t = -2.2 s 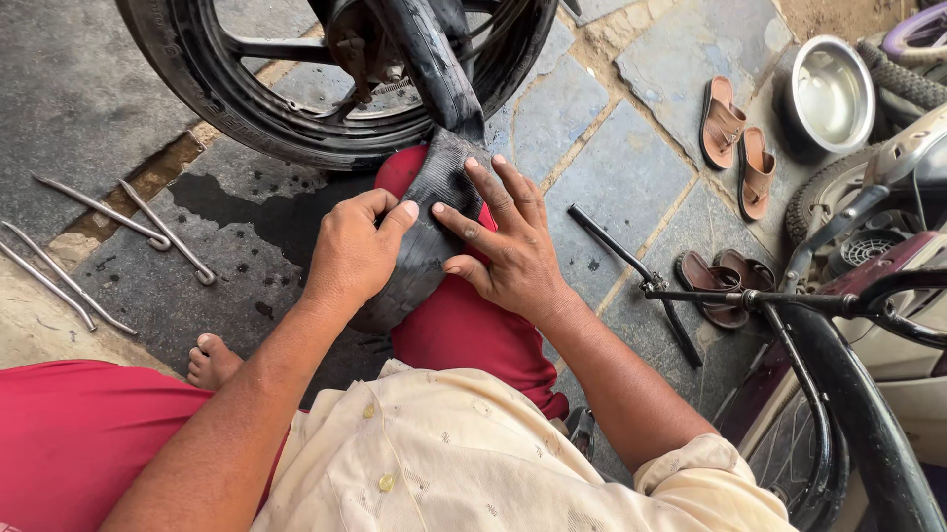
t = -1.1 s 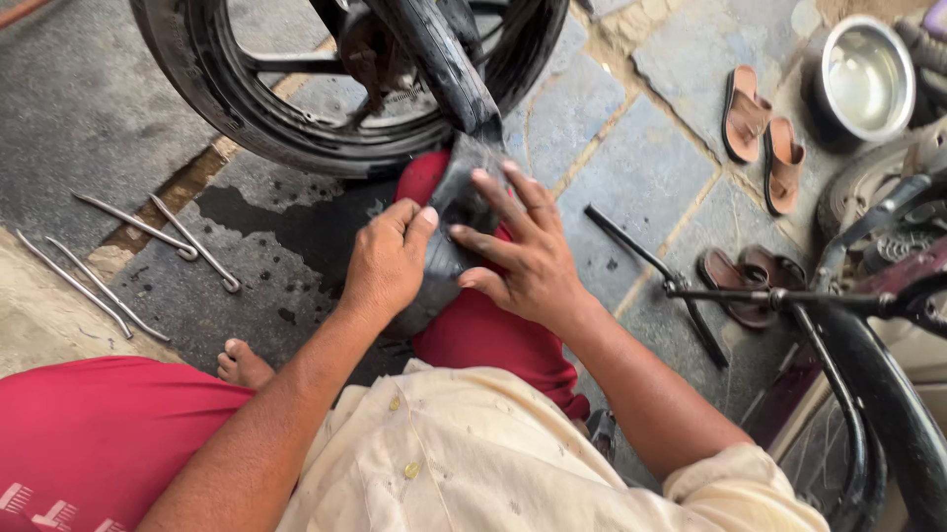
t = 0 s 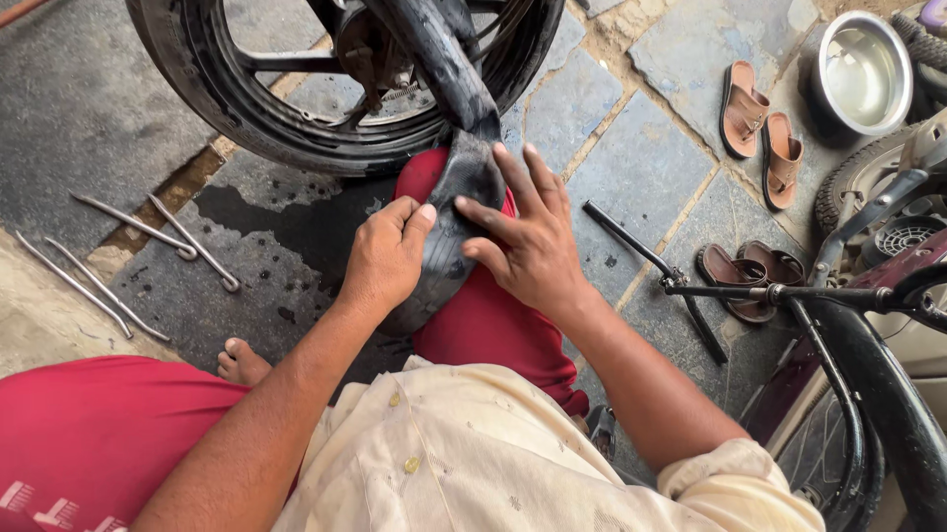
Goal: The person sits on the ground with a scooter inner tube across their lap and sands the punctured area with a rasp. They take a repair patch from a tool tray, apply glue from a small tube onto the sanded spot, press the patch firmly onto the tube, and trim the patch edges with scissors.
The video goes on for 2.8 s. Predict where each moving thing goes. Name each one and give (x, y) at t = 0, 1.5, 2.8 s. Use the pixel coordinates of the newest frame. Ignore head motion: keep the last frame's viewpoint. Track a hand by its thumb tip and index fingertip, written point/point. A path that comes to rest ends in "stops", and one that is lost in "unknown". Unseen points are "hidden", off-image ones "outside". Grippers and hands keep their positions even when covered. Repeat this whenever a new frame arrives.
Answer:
left hand: (430, 207)/(416, 231) (430, 207)/(419, 230) (328, 210)/(336, 195)
right hand: (453, 263)/(455, 214) (454, 262)/(453, 214) (579, 201)/(539, 204)

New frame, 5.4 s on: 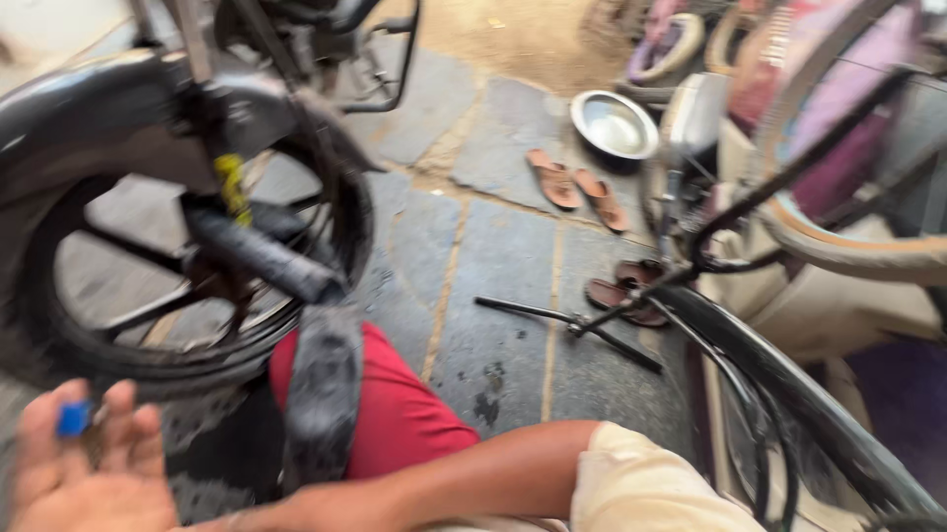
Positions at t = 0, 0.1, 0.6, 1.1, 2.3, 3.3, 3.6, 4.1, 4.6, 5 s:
small repair patch: (73, 418) (99, 418) (245, 435) (279, 445) (290, 459) (299, 451) (307, 452) (315, 446) (316, 444) (319, 436)
blue patch backing film: hidden hidden hidden hidden hidden hidden hidden hidden (281, 461) (377, 363)
left hand: (39, 482)/(59, 417) (20, 495)/(81, 415) (230, 463)/(236, 418) (264, 459)/(285, 423) (266, 467)/(279, 441) (281, 460)/(285, 435) (298, 459)/(293, 433) (301, 453)/(311, 433) (296, 456)/(301, 449) (293, 451)/(296, 452)

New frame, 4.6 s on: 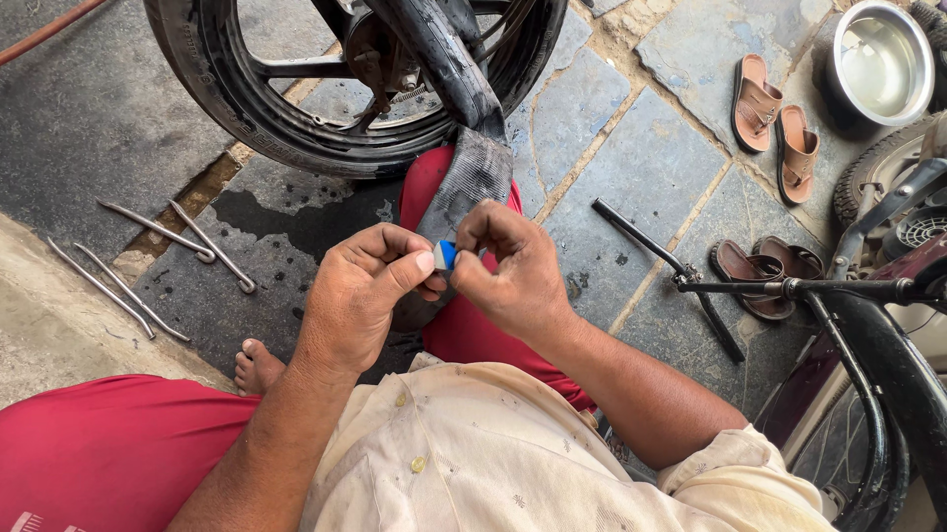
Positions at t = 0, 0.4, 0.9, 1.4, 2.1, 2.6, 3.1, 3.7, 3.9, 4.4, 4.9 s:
black rubber inner tube: (465, 195) (465, 195) (465, 195) (465, 195) (465, 209) (470, 214) (465, 215) (464, 215) (466, 217) (464, 214) (453, 215)
small repair patch: (441, 256) (443, 249) (454, 277) (469, 304) (511, 232) (499, 220) (462, 232) (461, 229) (455, 227) stops
blue patch backing film: (450, 253) (545, 207) (598, 331) stops
left hand: (424, 257)/(427, 253) (420, 251)/(420, 253) (428, 272)/(429, 272) (441, 285)/(447, 296) (451, 251)/(441, 228) (442, 262)/(450, 241) (445, 261)/(450, 239) (446, 263)/(451, 243) (444, 264)/(451, 240) (445, 267)/(451, 226) (448, 269)/(447, 221)
right hand: (465, 258)/(471, 252) (554, 221)/(558, 215) (613, 205)/(625, 198) (487, 313)/(488, 289) (529, 235)/(531, 224) (516, 222)/(518, 215) (478, 229)/(478, 218) (471, 228)/(477, 216) (484, 213)/(526, 174) (437, 240)/(480, 141) (448, 203)/(467, 147)

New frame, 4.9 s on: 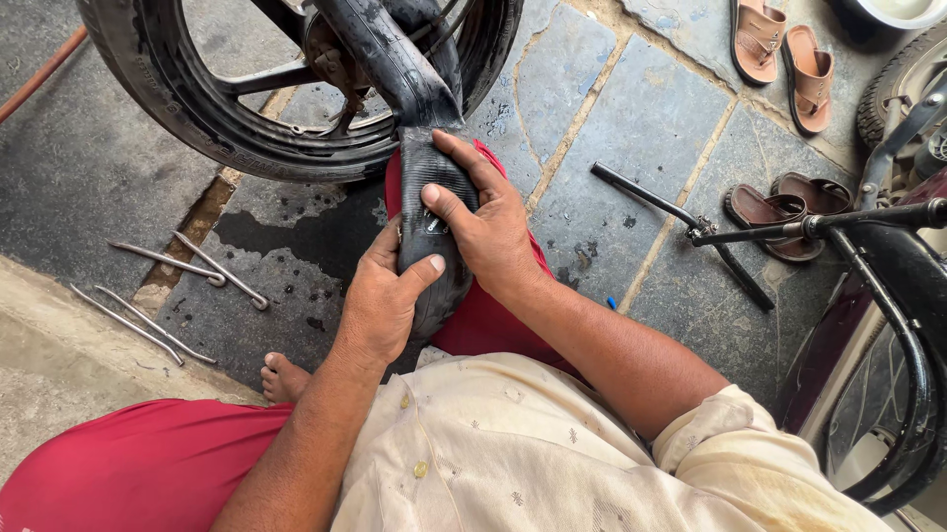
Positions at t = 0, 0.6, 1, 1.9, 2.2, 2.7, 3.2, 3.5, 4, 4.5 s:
black rubber inner tube: (429, 210) (427, 210) (427, 214) (432, 230) (432, 230) (432, 230) (432, 230) (434, 207) (418, 216) (407, 237)
small repair patch: (432, 220) (427, 222) (425, 222) (407, 234) (400, 239) stops
dark sanding rasp with wooden core: hidden hidden hidden outside outside (210, 523) (340, 360) (539, 208) (454, 250) (409, 241)
left hand: (438, 264)/(431, 215) (432, 259)/(417, 209) (434, 264)/(420, 212) (32, 479)/outside outside (232, 488)/(213, 495) (352, 303)/(348, 250) (417, 237)/(390, 222) (400, 228)/(401, 233) (359, 264)/(337, 244)
right hand: (424, 198)/(437, 136) (431, 218)/(434, 144) (431, 229)/(434, 147) (538, 131)/(550, 92) (572, 76)/(585, 45) (536, 87)/(533, 80) (427, 295)/(379, 265) (536, 237)/(562, 203) (451, 260)/(458, 194) (464, 262)/(413, 223)

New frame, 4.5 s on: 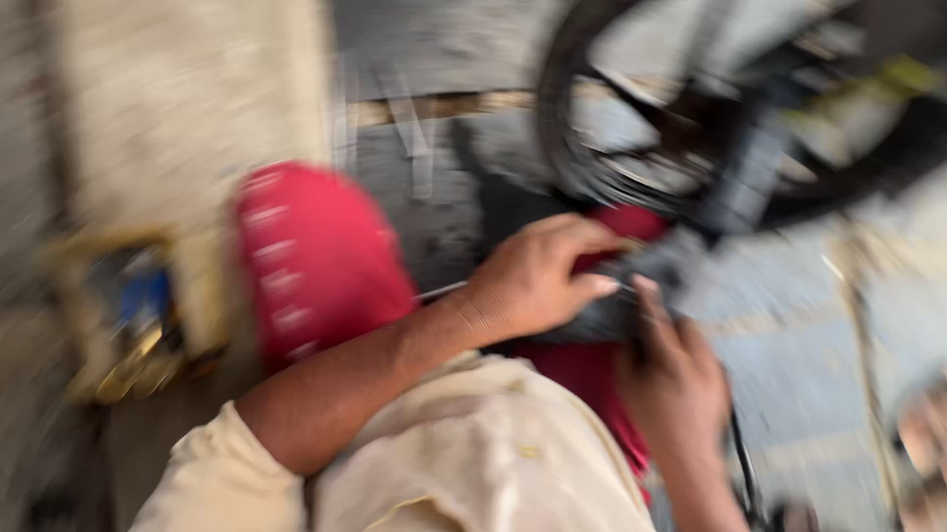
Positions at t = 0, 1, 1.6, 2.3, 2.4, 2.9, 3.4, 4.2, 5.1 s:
black rubber inner tube: (629, 288) (643, 302) (638, 287) (630, 300) stops
dark sanding rasp with wooden core: (636, 296) (665, 307) (670, 323) (680, 357) stops
brass-handled scissors: (144, 352) (156, 353) (660, 343) (683, 327) (669, 324) (650, 302) (644, 306) (653, 297) (655, 302)
left hand: (599, 275)/(594, 244) (153, 299)/(150, 309) (598, 274)/(619, 236) (610, 302)/(644, 263) (612, 301)/(650, 251) (613, 305)/(643, 250) (617, 309)/(648, 254) (613, 314)/(647, 250) (609, 312)/(622, 226)
right hand: (631, 343)/(640, 283) (660, 350)/(688, 288) (667, 354)/(695, 315) (662, 357)/(685, 343) (653, 358)/(676, 340) (643, 340)/(662, 331) (649, 347)/(662, 336) (655, 348)/(671, 342) (655, 345)/(669, 348)

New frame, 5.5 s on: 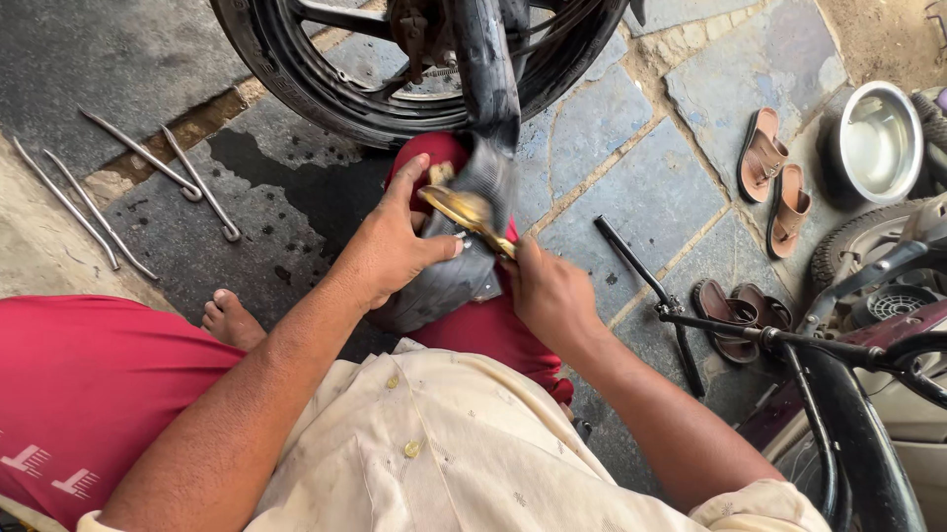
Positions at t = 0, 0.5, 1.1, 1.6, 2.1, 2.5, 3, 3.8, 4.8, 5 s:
brass-handled scissors: (482, 228) (476, 228) (489, 220) (486, 226) (496, 241) (488, 235) (504, 247) (513, 229) (500, 228) (519, 220)
left hand: (452, 250)/(417, 159) (446, 255)/(420, 210) (452, 250)/(447, 252) (457, 246)/(448, 244) (462, 248)/(453, 247) (459, 247)/(451, 245) (450, 246)/(448, 252) (458, 238)/(447, 244) (456, 235)/(453, 243) (458, 232)/(455, 240)
right hand: (517, 258)/(530, 250) (507, 267)/(524, 263) (514, 266)/(528, 262) (517, 268)/(533, 265) (527, 270)/(539, 262) (524, 278)/(539, 276) (533, 279)/(544, 275) (531, 269)/(543, 268) (532, 263)/(542, 259) (534, 264)/(542, 259)

